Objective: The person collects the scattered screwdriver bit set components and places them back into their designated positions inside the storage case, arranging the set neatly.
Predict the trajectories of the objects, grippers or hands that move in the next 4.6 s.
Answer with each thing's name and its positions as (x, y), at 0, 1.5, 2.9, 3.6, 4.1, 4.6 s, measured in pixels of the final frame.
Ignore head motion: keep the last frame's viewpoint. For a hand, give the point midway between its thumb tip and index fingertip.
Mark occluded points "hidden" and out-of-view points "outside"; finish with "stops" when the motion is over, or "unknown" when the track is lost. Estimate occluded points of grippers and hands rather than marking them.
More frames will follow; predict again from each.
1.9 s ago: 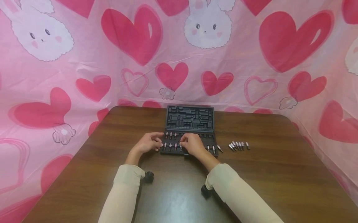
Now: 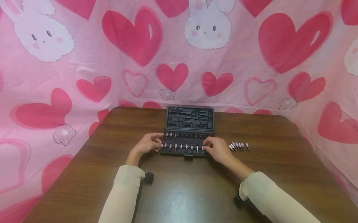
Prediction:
silver screwdriver bit socket: hidden (219, 148) (217, 140) (214, 136) stops
right hand: (204, 148) (219, 149) (218, 141) (215, 137) stops

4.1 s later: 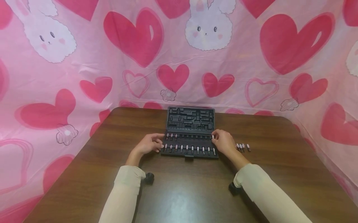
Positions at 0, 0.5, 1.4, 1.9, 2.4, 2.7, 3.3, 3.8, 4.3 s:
right hand: (214, 138) (213, 139) (212, 139) (212, 139) (213, 137) (219, 137) (232, 142) (242, 144) (248, 146)

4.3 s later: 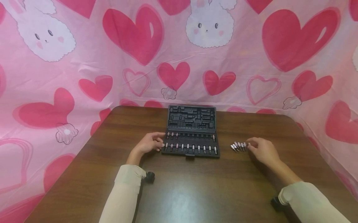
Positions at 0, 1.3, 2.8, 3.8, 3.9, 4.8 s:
silver screwdriver bit socket: (248, 144) (250, 145) (228, 136) (212, 134) (211, 134) (210, 138)
right hand: (250, 145) (251, 148) (228, 137) (212, 136) stops

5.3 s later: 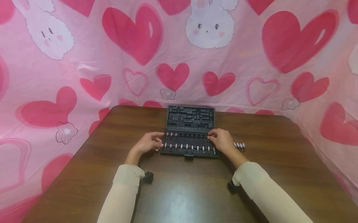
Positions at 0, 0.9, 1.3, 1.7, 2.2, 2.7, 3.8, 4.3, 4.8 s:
silver screwdriver bit socket: (244, 146) (244, 146) (244, 146) (244, 146) (244, 146) (244, 146) (245, 145) (243, 141) (234, 138)
right hand: (209, 137) (221, 137) (230, 138) (237, 140) (243, 142) (245, 144) (245, 147) (244, 142) (235, 139)

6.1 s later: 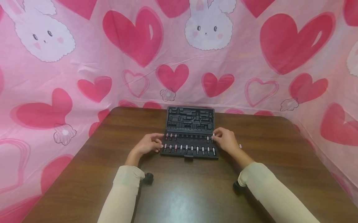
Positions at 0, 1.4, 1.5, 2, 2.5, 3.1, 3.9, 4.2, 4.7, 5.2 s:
silver screwdriver bit socket: (214, 134) (203, 137) stops
right hand: (213, 136) (203, 138) (203, 138) (203, 139) (202, 139) (202, 139) (215, 137) (221, 137) (231, 140) (240, 143)

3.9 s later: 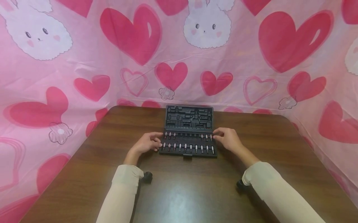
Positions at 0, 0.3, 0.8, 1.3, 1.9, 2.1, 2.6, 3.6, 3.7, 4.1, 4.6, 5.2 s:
silver screwdriver bit socket: (239, 146) (239, 146) (239, 146) (239, 146) (239, 146) (239, 145) (240, 145) (238, 138) (237, 137) (235, 134) (227, 134) (217, 134)
right hand: (214, 136) (220, 136) (230, 139) (239, 142) (240, 145) (240, 145) (241, 146) (240, 139) (239, 138) (237, 135) (228, 134) (217, 135)

